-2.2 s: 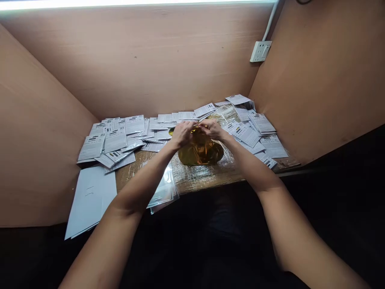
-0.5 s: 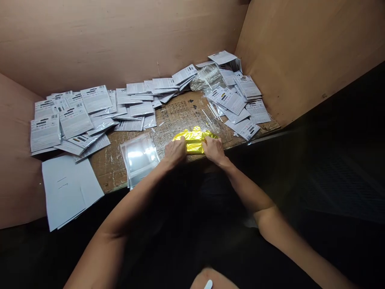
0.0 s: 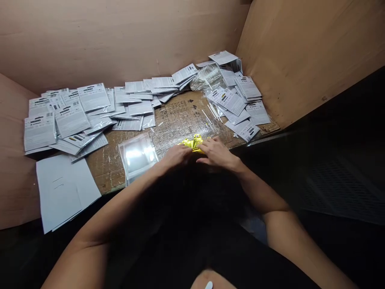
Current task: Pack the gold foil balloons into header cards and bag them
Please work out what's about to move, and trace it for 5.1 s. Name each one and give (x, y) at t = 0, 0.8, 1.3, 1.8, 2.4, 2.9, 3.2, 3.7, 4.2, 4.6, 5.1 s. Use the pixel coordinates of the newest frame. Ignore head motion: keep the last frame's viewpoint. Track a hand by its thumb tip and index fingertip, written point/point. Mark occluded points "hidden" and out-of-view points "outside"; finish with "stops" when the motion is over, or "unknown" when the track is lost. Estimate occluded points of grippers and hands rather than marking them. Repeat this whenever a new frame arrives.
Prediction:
gold foil balloon: (193, 144) (189, 172) (176, 157) (169, 175) (160, 182) (152, 175) (139, 181) (146, 181) hidden hidden hidden
white header card: (62, 191) (62, 191) (62, 191) (62, 191) (62, 190) (66, 186) (28, 189) (110, 158) (161, 190) (158, 166) (150, 162)
left hand: (191, 153)/(190, 156) (181, 157)/(180, 156) (177, 162)/(171, 150) (161, 170)/(166, 164) (61, 185)/(47, 190) (49, 196)/(43, 200) (33, 202)/(42, 203) (112, 177)/(130, 172) (153, 177)/(155, 179) (155, 157)/(152, 154) (144, 154)/(146, 151)
right hand: (197, 157)/(198, 150) (189, 153)/(189, 151) (176, 160)/(176, 153) (171, 172)/(174, 170) (158, 180)/(159, 181) (148, 174)/(152, 171) (135, 182)/(139, 177) (146, 178)/(152, 177) (161, 173)/(165, 162) (168, 154)/(172, 160) (186, 128)/(190, 134)

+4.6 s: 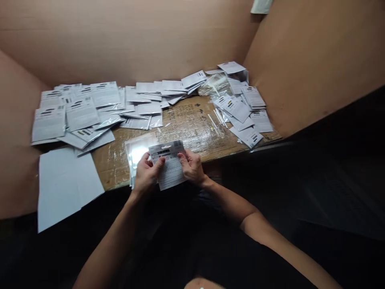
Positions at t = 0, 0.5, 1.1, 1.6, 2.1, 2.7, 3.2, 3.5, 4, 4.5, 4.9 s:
white header card: (169, 165) (160, 160) (168, 168) (182, 158) (184, 159) (152, 192) (167, 176) (169, 177) (185, 156) (203, 154) (201, 140)
clear plastic bag: hidden hidden hidden (145, 157) (145, 159) (141, 155) (164, 170) (167, 171) (185, 156) (202, 154) (200, 140)
left hand: (165, 156)/(161, 153) (154, 152)/(155, 150) (169, 160)/(164, 157) (134, 161)/(126, 167) (134, 162)/(129, 167) (131, 152)/(130, 158) (160, 162)/(149, 156) (162, 162)/(153, 158) (185, 155)/(177, 152) (201, 168)/(204, 159) (200, 151)/(199, 147)
right hand: (177, 154)/(179, 160) (194, 130)/(198, 136) (178, 155)/(176, 161) (194, 153)/(197, 154) (195, 153)/(197, 154) (163, 173)/(164, 175) (172, 166)/(170, 159) (175, 166)/(176, 162) (192, 170)/(193, 169) (204, 168)/(205, 173) (210, 156)/(209, 158)

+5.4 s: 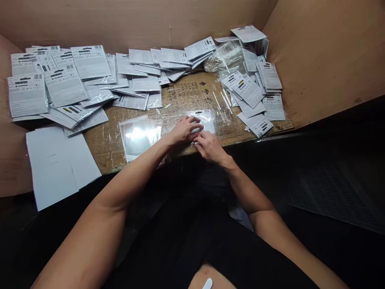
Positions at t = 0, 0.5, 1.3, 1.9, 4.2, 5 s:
white header card: (203, 122) (203, 132) (208, 129) (213, 136) hidden hidden
clear plastic bag: (203, 122) (203, 132) (208, 129) (213, 136) hidden hidden
stack of clear plastic bags: (140, 138) (140, 138) (140, 138) (149, 135) (33, 161) hidden
bunch of white straws: (227, 98) (227, 98) (227, 98) (227, 98) (215, 96) (212, 100)
left hand: (201, 133)/(203, 129) (200, 142)/(203, 141) (187, 166)/(187, 149) (149, 155)/(162, 144) unknown
right hand: (196, 145)/(194, 146) (221, 160)/(222, 149) (214, 136)/(219, 134) (222, 138)/(226, 135) (215, 103)/(220, 98) (217, 107)/(218, 104)

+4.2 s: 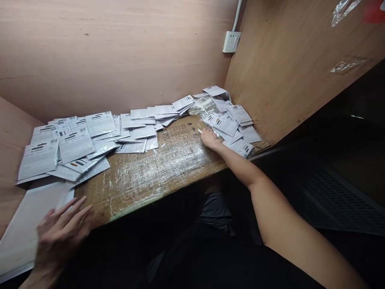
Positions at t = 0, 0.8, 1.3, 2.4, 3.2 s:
bunch of white straws: (202, 132) (193, 134) hidden hidden hidden

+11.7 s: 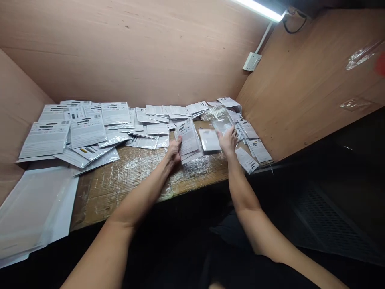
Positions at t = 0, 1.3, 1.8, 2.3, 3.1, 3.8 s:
bagged white balloon packets: (188, 140) (183, 138) (186, 140) (194, 149) (194, 146) (202, 153)
bagged white balloon packets: (223, 125) (229, 135) (261, 142) (238, 161) (196, 145) (204, 153)
bagged white balloon packet: (247, 161) (247, 161) (247, 161) (246, 159) (245, 158) (208, 154)
left hand: (183, 135)/(184, 136) (183, 137)/(178, 133) (188, 139)/(183, 135) (197, 147)/(190, 142) (197, 146)/(191, 141) (204, 153)/(201, 148)
right hand: (217, 130)/(223, 127) (227, 133)/(234, 134) (260, 140)/(260, 142) (245, 162)/(244, 158) (244, 157)/(249, 161) (223, 142)/(219, 143)

